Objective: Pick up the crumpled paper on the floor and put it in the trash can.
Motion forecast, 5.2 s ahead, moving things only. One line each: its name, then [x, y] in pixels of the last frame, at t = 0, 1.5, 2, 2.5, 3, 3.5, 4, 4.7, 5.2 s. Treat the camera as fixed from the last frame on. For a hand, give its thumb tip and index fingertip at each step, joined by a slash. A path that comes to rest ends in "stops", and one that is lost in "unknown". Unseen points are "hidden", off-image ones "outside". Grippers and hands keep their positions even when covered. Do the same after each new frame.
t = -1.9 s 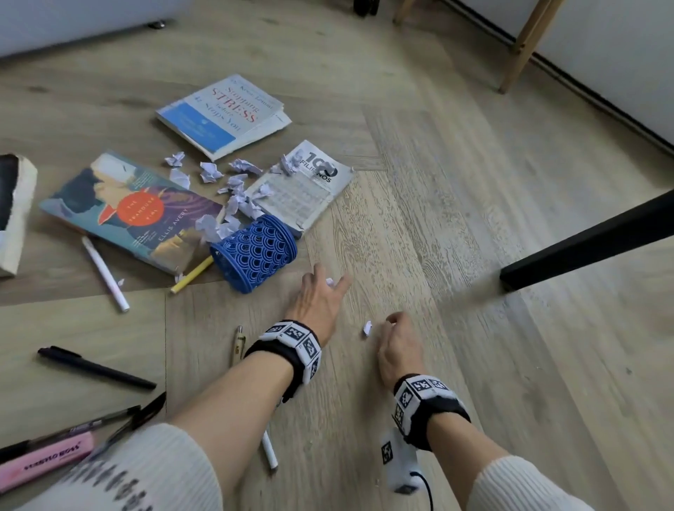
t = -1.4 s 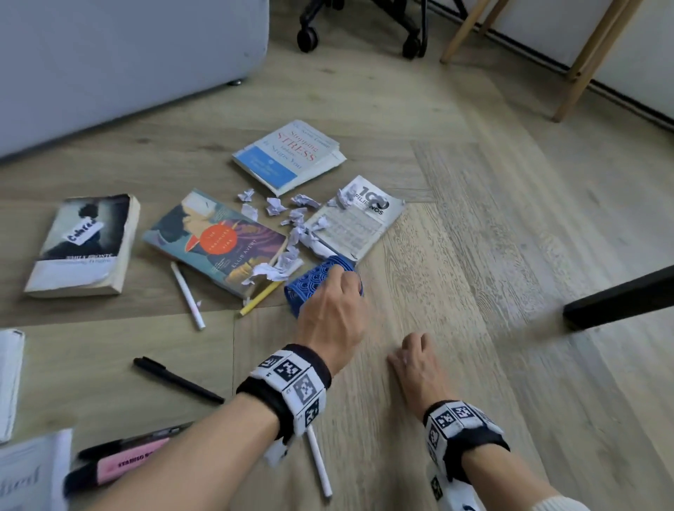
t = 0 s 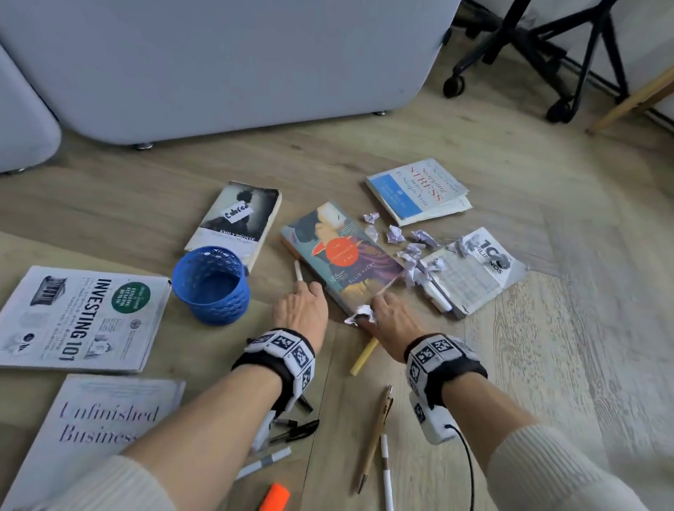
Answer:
colorful book with orange circle: [341, 255] [346, 248] [334, 249] [323, 249] stops
yellow marker with white cap: [366, 354] [389, 350] stops
bunch of crumpled white paper: [417, 263] [413, 258] [403, 231] [364, 225] [404, 245] [485, 332] [384, 308] [347, 266] [314, 278]
left hand: [318, 300]/[313, 288] [353, 307]/[352, 317] [358, 291]/[333, 277] [336, 299]/[326, 283] [354, 354]/[340, 341] [340, 332]/[353, 329] [384, 277]/[420, 326] [352, 256]/[337, 280] [329, 271]/[326, 269]
right hand: [359, 316]/[370, 312] [416, 268]/[418, 262] [393, 235]/[409, 215] [352, 228]/[365, 215] [406, 254]/[399, 241] [471, 322]/[486, 332] [383, 313]/[375, 328] [440, 346]/[423, 327] [506, 256]/[509, 254]

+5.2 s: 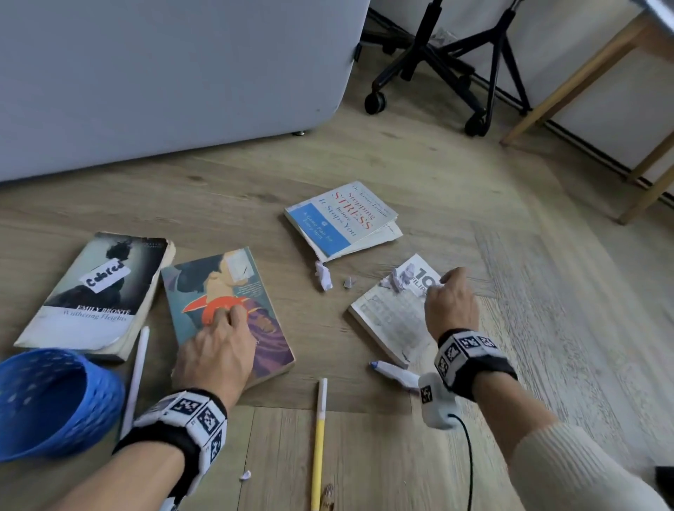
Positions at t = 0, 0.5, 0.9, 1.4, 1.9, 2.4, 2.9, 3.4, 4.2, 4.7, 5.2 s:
bunch of crumpled white paper: [212, 357] [178, 373] [180, 371] [179, 371] [181, 371] [137, 425] [67, 510] hidden hidden hidden hidden
crumpled white paper pieces: [398, 279] [354, 271] [317, 264] hidden hidden hidden hidden hidden hidden hidden hidden
twisted white paper scrap: [323, 276] [323, 276] [315, 264] hidden hidden hidden hidden hidden hidden hidden hidden
left hand: [239, 336]/[233, 336] [246, 347]/[238, 338] [246, 346]/[239, 338] [245, 351]/[237, 341] [247, 355]/[240, 341] [227, 348]/[229, 337] outside unknown
right hand: [441, 290]/[444, 287] [326, 263]/[357, 264] [319, 263]/[326, 267] [385, 252]/[402, 267] [388, 253]/[390, 259] [264, 454]/[272, 449] [259, 462]/[263, 461] unknown

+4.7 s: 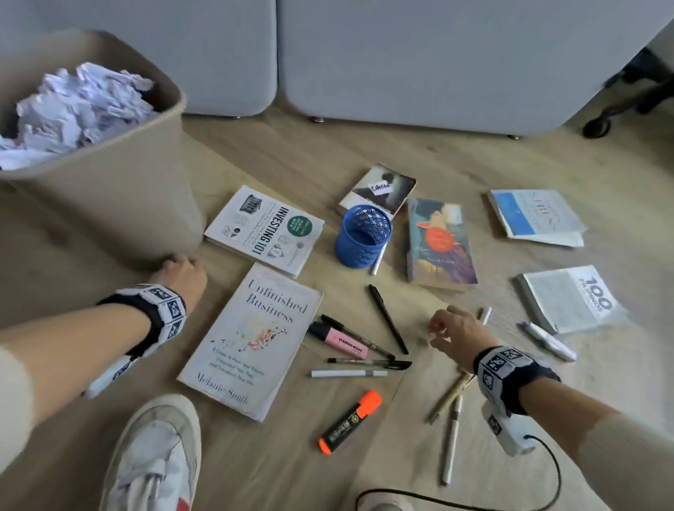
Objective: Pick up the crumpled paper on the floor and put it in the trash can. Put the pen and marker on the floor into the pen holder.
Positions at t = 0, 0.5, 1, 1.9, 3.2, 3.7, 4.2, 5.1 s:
beige trash can: [100, 153] [100, 153] [110, 157] [611, 147] outside stops
white marker with gray band: [452, 439] [452, 439] [452, 439] [452, 439] [452, 439] [452, 439] [459, 407] [447, 283]
black gel pen with lettering: [358, 337] [358, 337] [358, 337] [358, 337] [358, 337] [358, 337] [384, 350] [409, 297]
bunch of crumpled white paper: [90, 105] [90, 105] [84, 100] [611, 146] hidden hidden hidden hidden
left hand: [183, 284]/[187, 270] [249, 248]/[249, 253] [30, 76]/[70, 73] [541, 29]/[503, 46] [476, 328]/[449, 328] [371, 335]/[368, 322] [375, 343]/[377, 333] [407, 292]/[399, 294]
right hand: [433, 342]/[434, 331] [395, 293]/[392, 294] [155, 71]/[153, 55] outside [591, 341]/[590, 353] [441, 418]/[455, 432] [485, 407]/[482, 409] [427, 297]/[438, 291]

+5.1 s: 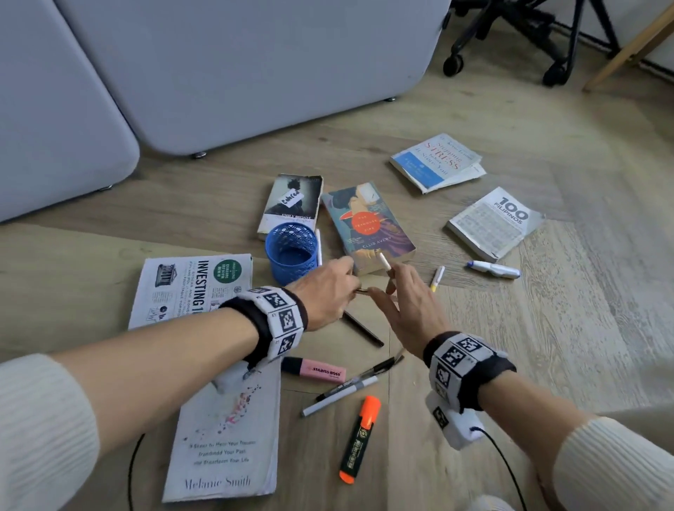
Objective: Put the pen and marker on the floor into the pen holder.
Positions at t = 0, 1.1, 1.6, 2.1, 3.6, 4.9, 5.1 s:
blue mesh pen holder: [292, 252] [299, 251] [277, 260] [282, 265] [242, 248] [325, 274] [324, 278]
plain white pen: [319, 247] [319, 247] [319, 247] [316, 257] [312, 255] [332, 279] [330, 284]
white marker with gray band: [386, 264] [298, 250] [279, 249] [282, 252] [262, 244] [347, 269] [344, 275]
black capped pen: [362, 329] [362, 329] [362, 329] [362, 329] [362, 329] [341, 289] [340, 293]
black gel pen with lettering: [360, 291] [314, 241] [278, 237] [282, 239] [263, 241] [354, 268] [352, 272]
left hand: [354, 291]/[349, 295] [310, 284]/[290, 235] [291, 288]/[277, 242] [293, 289]/[280, 247] [262, 285]/[249, 223] [332, 310]/[319, 255] [329, 314]/[318, 258]
right hand: [374, 288]/[382, 276] [351, 216]/[354, 224] [348, 288]/[345, 277] [350, 268]/[356, 280] [326, 279]/[322, 265] [409, 246]/[419, 250] [424, 304]/[445, 309]

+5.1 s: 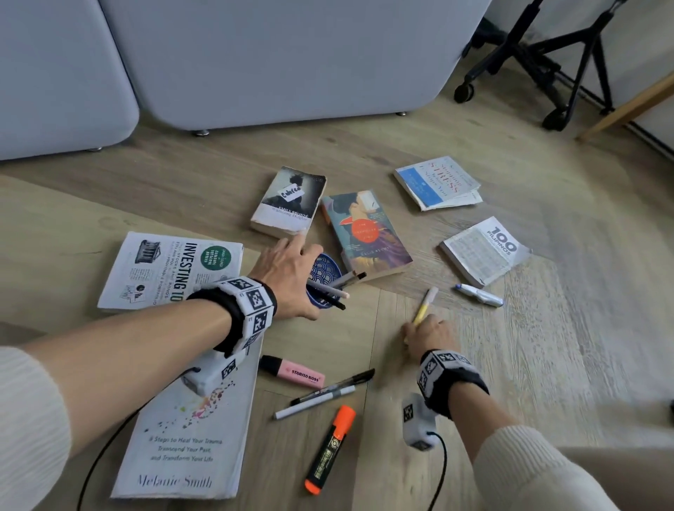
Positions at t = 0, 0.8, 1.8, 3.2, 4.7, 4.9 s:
blue mesh pen holder: [321, 281] [325, 279] [322, 277] [326, 278] [337, 286] [310, 271]
yellow marker with white cap: [424, 307] [433, 333] [337, 279] [334, 267] [338, 276] [305, 263]
gold wooden pen: hidden [426, 364] [339, 272] [351, 271] [357, 272] [328, 261]
plain white pen: [330, 290] [337, 291] [343, 291] [344, 287] [355, 294] [331, 281]
black capped pen: [327, 298] [334, 301] [338, 299] [341, 292] [351, 302] [322, 291]
white pen with gray grip: [315, 402] [315, 402] [315, 402] [403, 309] hidden hidden
orange and black highlighter: [330, 449] [330, 449] [330, 449] [330, 449] [330, 449] [319, 430]
white and blue correction pen: [479, 295] [479, 295] [479, 295] [479, 295] [347, 287] [324, 271]
left hand: [318, 318]/[314, 260] [324, 315]/[319, 260] [326, 308]/[316, 262] [331, 308]/[318, 262] [338, 318]/[323, 270] [315, 306]/[295, 253]
right hand: [410, 321]/[429, 328] [429, 351]/[424, 367] [368, 317]/[380, 298] [408, 326]/[410, 327] [364, 278]/[376, 275] [312, 434]/[322, 390]

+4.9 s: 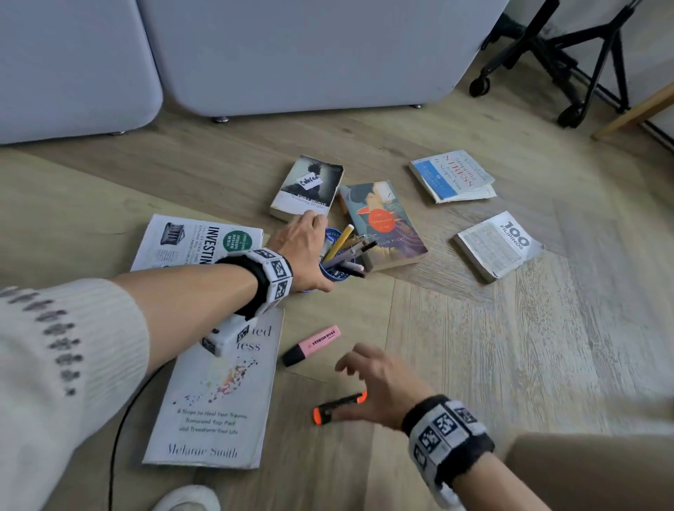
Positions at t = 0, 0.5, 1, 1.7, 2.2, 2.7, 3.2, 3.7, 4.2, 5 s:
blue mesh pen holder: [331, 256] [323, 254] [313, 253] [304, 229] [315, 211] [368, 241] [406, 277] [397, 296] [484, 194] hidden
white Unfinished Business book: [216, 386] [216, 386] [216, 386] [216, 386] [216, 386] [220, 385] [277, 339] stops
yellow marker with white cap: [338, 243] [328, 240] [318, 235] [326, 198] [334, 160] [393, 193] [424, 239] [407, 273] [496, 169] hidden
gold wooden pen: [350, 247] [341, 239] [330, 236] hidden hidden hidden hidden hidden hidden hidden
plain white pen: [352, 267] [343, 263] [335, 257] hidden hidden hidden hidden hidden hidden hidden
black capped pen: [351, 272] [340, 269] [334, 263] hidden hidden hidden hidden hidden hidden hidden
pink highlighter: [312, 345] [305, 349] [399, 257] [329, 162] [308, 170] [372, 225] [412, 269] [408, 300] outside hidden
orange and black highlighter: [339, 408] [339, 328] [405, 239] [300, 187] [308, 146] [369, 204] [409, 243] [408, 284] [508, 122] hidden
white and blue correction pen: [345, 256] [336, 253] [324, 248] [332, 210] [339, 169] [398, 210] [429, 250] hidden hidden hidden
left hand: [336, 290]/[317, 239] [327, 285]/[310, 234] [318, 283]/[301, 232] [331, 240]/[315, 198] [347, 222]/[320, 165] [214, 440]/[260, 340] [292, 377]/[322, 297] [324, 295]/[320, 270] [263, 203]/[250, 199] unknown
right hand: [332, 411]/[340, 371] [311, 328]/[338, 340] [382, 256]/[388, 267] [315, 146]/[325, 161] [362, 180]/[351, 202] [405, 230]/[401, 247] [445, 265]/[439, 273] [432, 283]/[418, 290] [521, 181]/[503, 191] unknown

